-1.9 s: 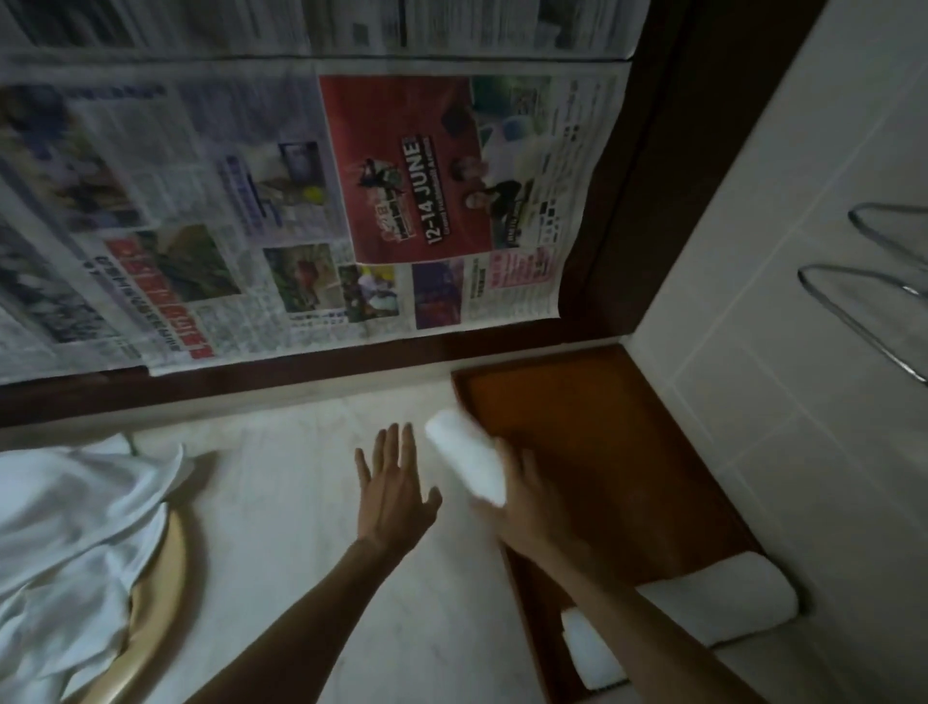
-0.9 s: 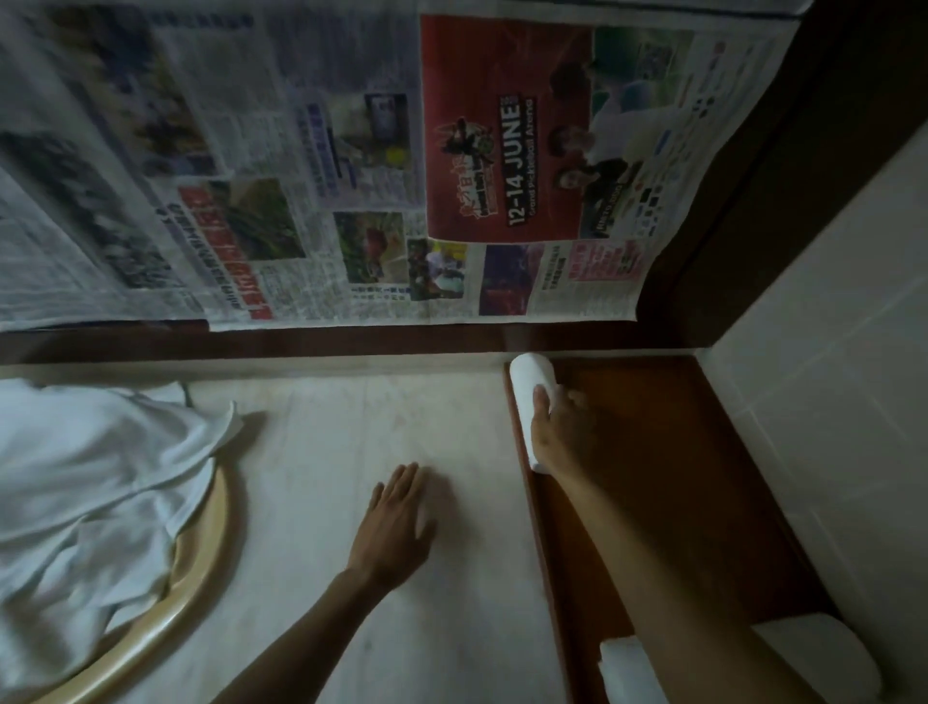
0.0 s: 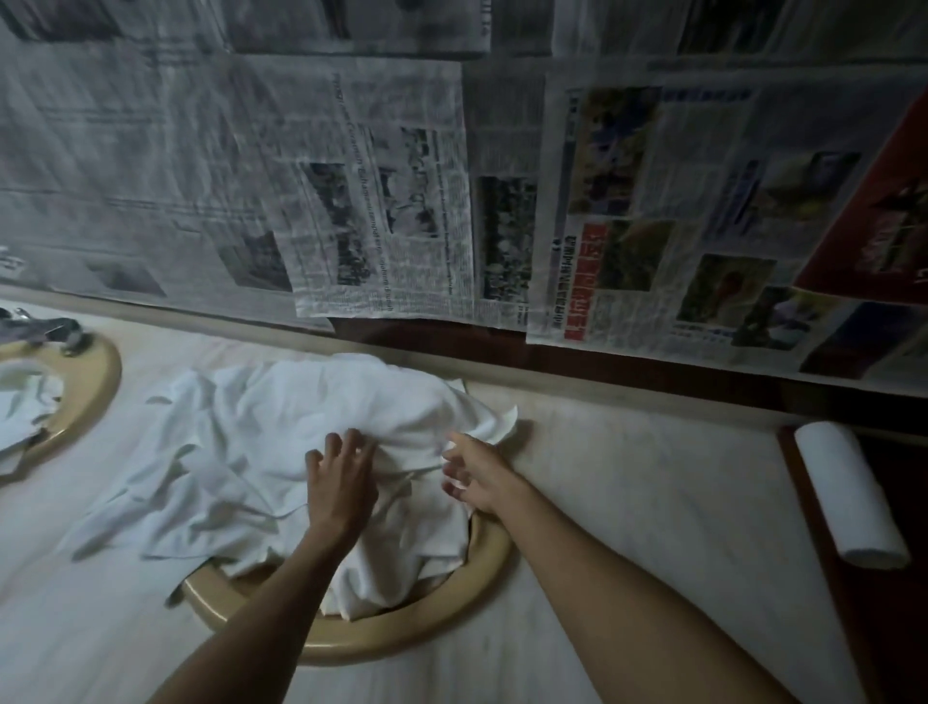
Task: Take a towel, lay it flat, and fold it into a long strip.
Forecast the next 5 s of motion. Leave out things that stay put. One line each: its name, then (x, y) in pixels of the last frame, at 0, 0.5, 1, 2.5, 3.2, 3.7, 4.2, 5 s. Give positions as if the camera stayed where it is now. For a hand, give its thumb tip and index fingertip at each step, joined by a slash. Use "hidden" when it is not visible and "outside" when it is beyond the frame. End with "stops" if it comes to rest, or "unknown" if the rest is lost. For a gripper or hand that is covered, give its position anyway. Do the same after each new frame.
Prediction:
white hand towel: (370, 435) (436, 531) (564, 655) (602, 633) (626, 675) (645, 698) (643, 685) (651, 594)
left hand: (355, 489)/(362, 467) (576, 673)/(569, 686) (574, 625)/(578, 591) (598, 658)/(588, 599) (614, 625)/(581, 555) (602, 702)/(569, 619) outside/(565, 656) (595, 510)/(574, 490)
right hand: (445, 451)/(441, 437) (593, 552)/(566, 533) (679, 677)/(710, 625) (709, 658)/(699, 654) outside outside/(710, 677) outside/(710, 667) (733, 549)/(736, 521)

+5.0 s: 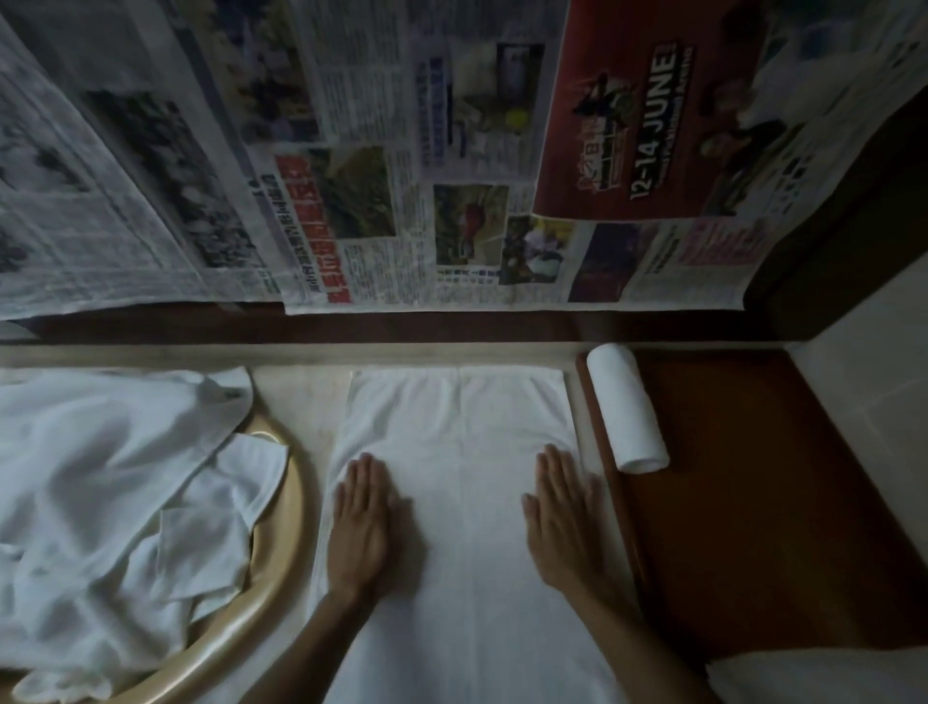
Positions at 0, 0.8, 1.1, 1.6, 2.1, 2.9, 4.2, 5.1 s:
white hand towel: (464, 552) (468, 505) (466, 515) (461, 523) (453, 566) (407, 565) (399, 545) (385, 661)
left hand: (389, 488)/(380, 466) (414, 409)/(388, 374) (406, 413)/(376, 376) (404, 413)/(375, 377) (471, 469)/(453, 521) (354, 507)/(373, 536) (328, 499)/(342, 517) (423, 606)/(426, 559)
right hand: (530, 489)/(538, 458) (526, 389)/(536, 366) (523, 390)/(546, 362) (507, 388)/(525, 391) (434, 368)/(439, 356) (394, 353)/(391, 347) (420, 472)/(442, 435) outside

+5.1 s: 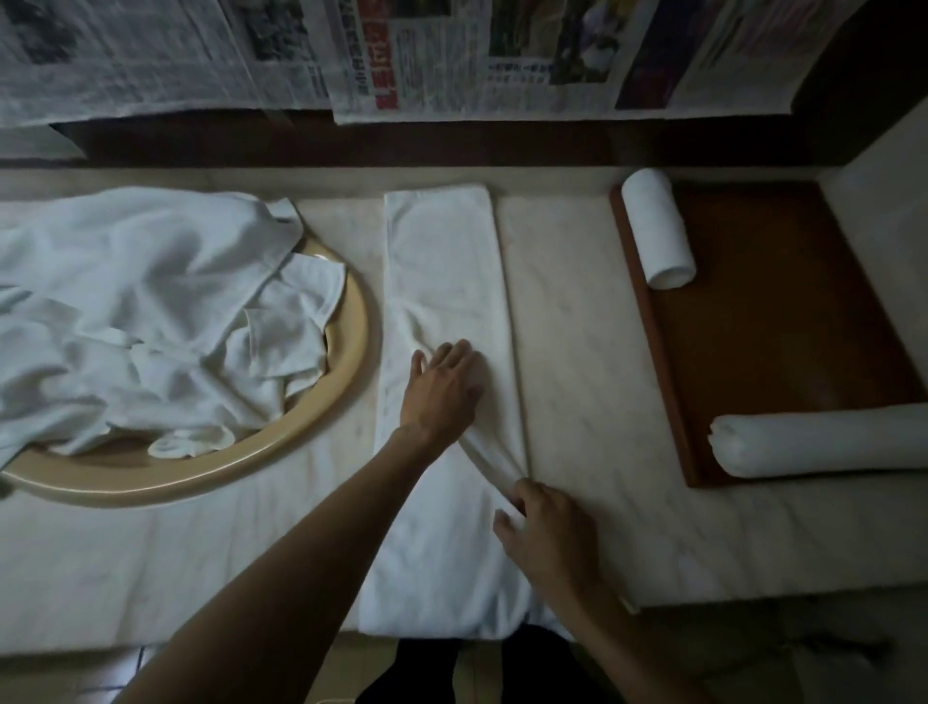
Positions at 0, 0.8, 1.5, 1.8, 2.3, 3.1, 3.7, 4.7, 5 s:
white hand towel: (450, 421) (448, 431) (439, 446) (437, 430) (446, 426) (456, 372) (460, 359) (465, 421) (465, 422)
left hand: (477, 387)/(477, 354) (411, 481)/(384, 461) (383, 562)/(388, 583) (379, 553)/(385, 586) (409, 411)/(399, 439) (489, 342)/(483, 311) (466, 258)/(451, 226) (441, 480)/(443, 428) (432, 523)/(429, 466)
right hand: (493, 516)/(513, 513) (436, 426)/(418, 419) (396, 416)/(379, 432) (413, 453)/(403, 415) (471, 430)/(485, 392) (504, 377)/(509, 345) (509, 364)/(515, 336) (485, 437)/(492, 395) (500, 502)/(516, 458)

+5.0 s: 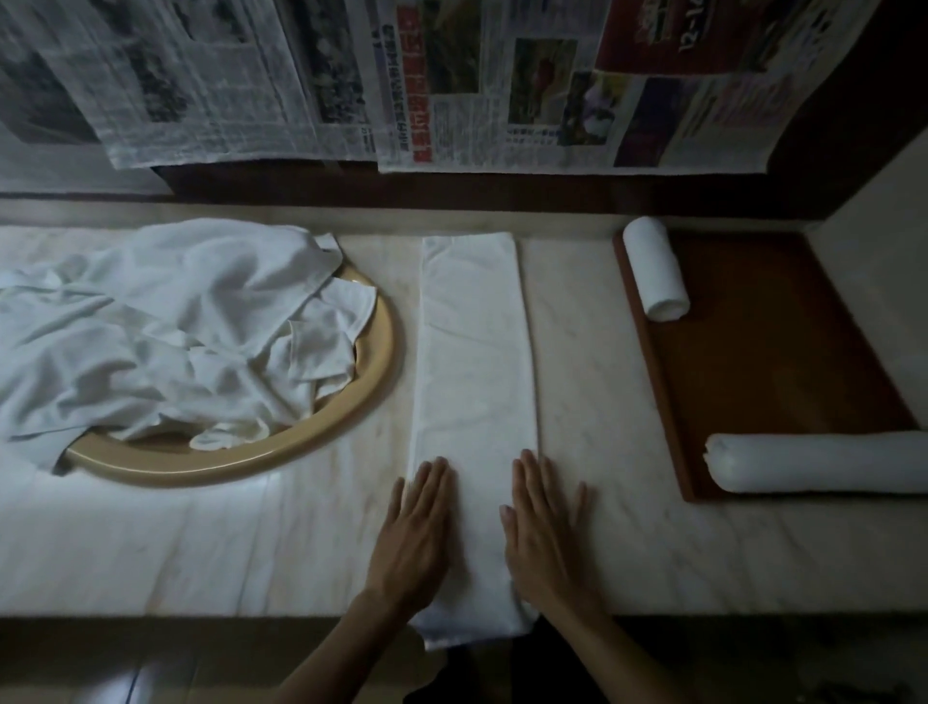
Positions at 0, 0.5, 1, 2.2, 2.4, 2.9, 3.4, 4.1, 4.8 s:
white hand towel: (476, 428) (482, 434) (483, 400) (480, 420) (477, 410) (480, 412) (480, 409) (481, 408) (478, 416)
left hand: (441, 521)/(441, 466) (455, 427)/(454, 390) (423, 457)/(428, 449) (422, 511)/(429, 493) (539, 516)/(535, 476) (470, 472)/(452, 430) (471, 410)/(454, 373) (483, 420)/(478, 382) (446, 548)/(450, 516)
right hand: (505, 504)/(521, 466) (511, 423)/(525, 393) (469, 498)/(471, 492) (524, 514)/(535, 479) (525, 541)/(541, 485) (522, 484)/(534, 451) (519, 478)/(530, 436) (517, 479)/(530, 437) (496, 542)/(492, 511)

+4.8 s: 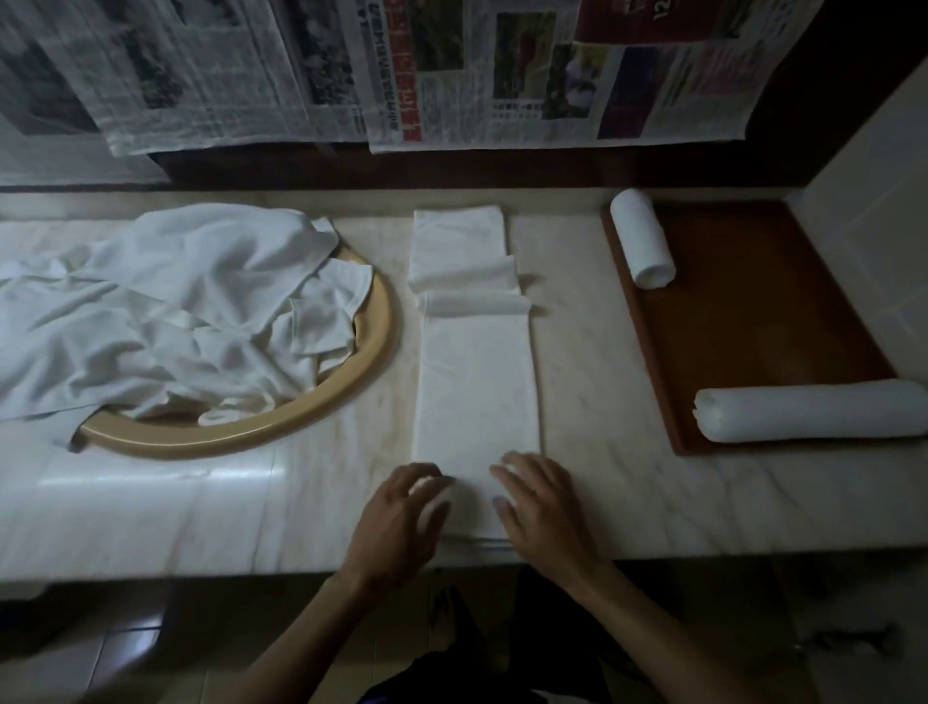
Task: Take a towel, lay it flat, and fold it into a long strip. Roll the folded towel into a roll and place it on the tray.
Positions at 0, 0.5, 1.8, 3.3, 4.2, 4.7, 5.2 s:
left hand: (448, 501)/(451, 472) (435, 543)/(441, 529) (437, 557)/(441, 554) (428, 540)/(451, 531) (449, 550)/(460, 511) (449, 499)/(456, 495) (458, 552)/(475, 533)
right hand: (496, 495)/(491, 467) (524, 532)/(521, 537) (524, 541)/(520, 547) (518, 533)/(509, 540) (511, 521)/(502, 521) (516, 503)/(516, 499) (503, 525)/(496, 512)

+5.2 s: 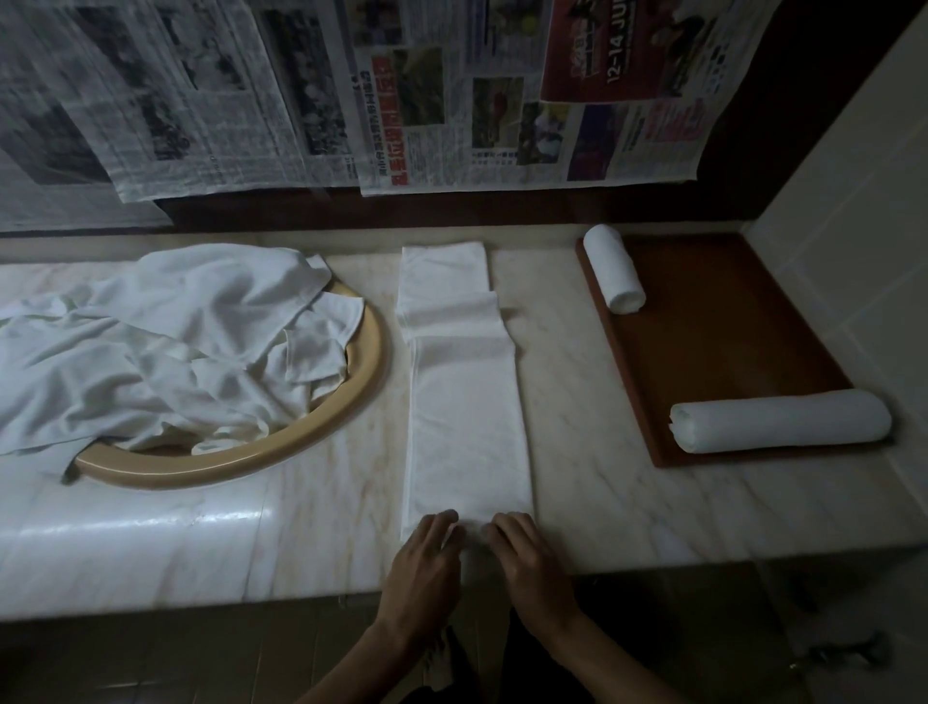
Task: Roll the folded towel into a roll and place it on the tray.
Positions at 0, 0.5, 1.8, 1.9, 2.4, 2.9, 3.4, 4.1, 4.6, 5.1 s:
left hand: (450, 570)/(466, 551) (460, 563)/(481, 550) (478, 568)/(488, 559) (474, 567)/(484, 558) (475, 563)/(486, 546) (467, 542)/(477, 525) (459, 567)/(467, 532) (460, 556)/(468, 527) (477, 534)/(475, 513) (443, 561)/(460, 523)
right hand: (493, 540)/(486, 529) (496, 557)/(488, 539) (499, 555)/(487, 538) (501, 557)/(487, 539) (492, 535)/(482, 536) (506, 549)/(491, 519) (509, 551)/(484, 527) (500, 536)/(486, 514) (499, 546)/(490, 510) (490, 530)/(475, 520)

